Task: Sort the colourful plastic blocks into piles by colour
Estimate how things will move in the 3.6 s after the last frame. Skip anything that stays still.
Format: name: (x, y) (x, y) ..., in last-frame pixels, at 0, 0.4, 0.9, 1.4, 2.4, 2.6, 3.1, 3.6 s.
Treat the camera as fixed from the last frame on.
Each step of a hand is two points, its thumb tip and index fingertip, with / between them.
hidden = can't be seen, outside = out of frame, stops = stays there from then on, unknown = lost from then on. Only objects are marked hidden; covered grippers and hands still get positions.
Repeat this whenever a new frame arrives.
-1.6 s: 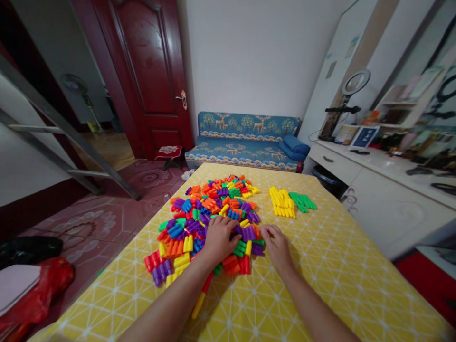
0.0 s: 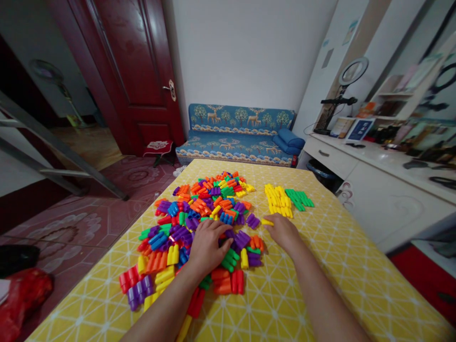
yellow two-prong block: (267, 222) (266, 230) (272, 228) (272, 236) (279, 187) (279, 188) stops
right hand: (267, 226)/(263, 219) (270, 239)/(261, 221) (277, 207)/(271, 207) (273, 247)/(265, 234) (279, 191)/(272, 183) (268, 198)/(262, 190) (240, 237)/(240, 222) (240, 237)/(239, 224)

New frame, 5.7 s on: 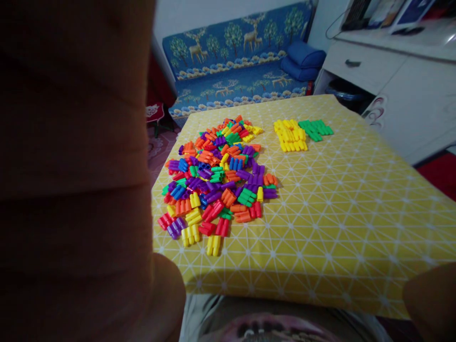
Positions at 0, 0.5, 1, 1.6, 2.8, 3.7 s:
purple plastic block: (257, 169) (257, 169) (257, 169) (254, 182) (250, 176) (293, 162)

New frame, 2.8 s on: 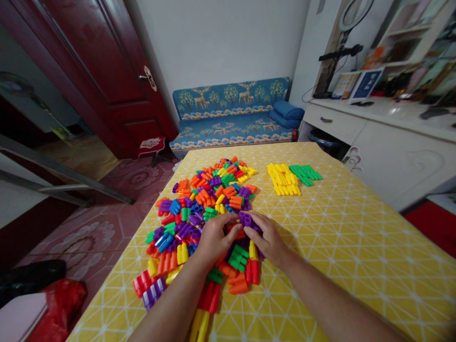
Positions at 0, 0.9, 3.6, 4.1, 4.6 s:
purple plastic block: (246, 219) (289, 204) (341, 199) hidden hidden
right hand: (247, 226)/(241, 213) (283, 206)/(283, 198) (345, 199)/(348, 200) (312, 175)/(312, 168) (293, 172)/(288, 167)

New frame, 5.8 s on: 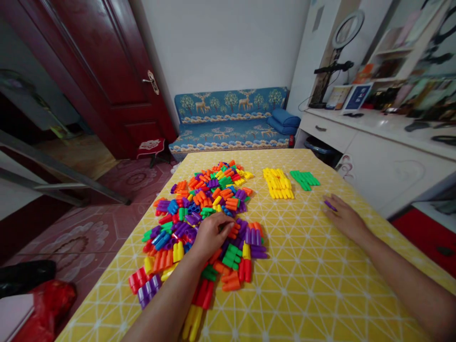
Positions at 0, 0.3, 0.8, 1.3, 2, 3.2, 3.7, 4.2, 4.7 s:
purple plastic block: (241, 195) (241, 195) (241, 195) (241, 195) (304, 227) (325, 209) (326, 208) (321, 206) (321, 208)
right hand: (324, 208)/(321, 197) (324, 211)/(316, 201) (326, 210)/(319, 199) (263, 209)/(253, 194) (315, 229)/(296, 218) (341, 206)/(335, 202) (322, 208)/(319, 200) (320, 206)/(319, 198) (259, 258)/(242, 242)

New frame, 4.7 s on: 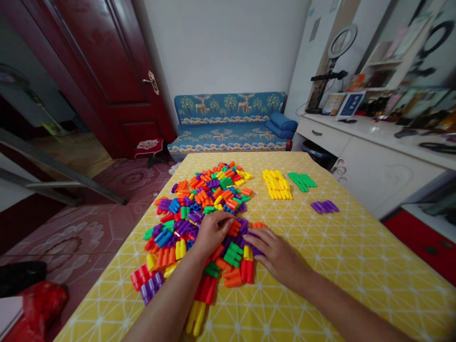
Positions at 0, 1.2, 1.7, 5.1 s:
purple plastic block: (256, 251) hidden (347, 231) (340, 217)

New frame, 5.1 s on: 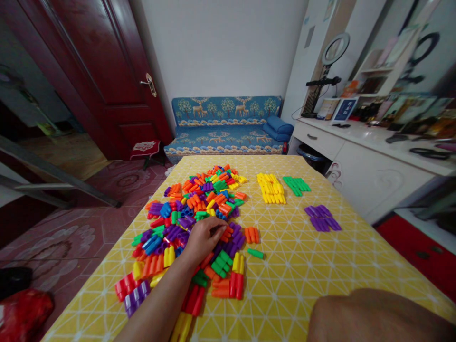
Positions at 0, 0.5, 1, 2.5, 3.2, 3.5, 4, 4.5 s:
orange plastic block: (241, 196) (241, 196) (241, 196) (275, 219) (275, 217) stops
orange plastic block: (225, 209) (225, 209) (225, 209) (225, 209) (225, 209) (248, 205) (286, 199) (289, 213)

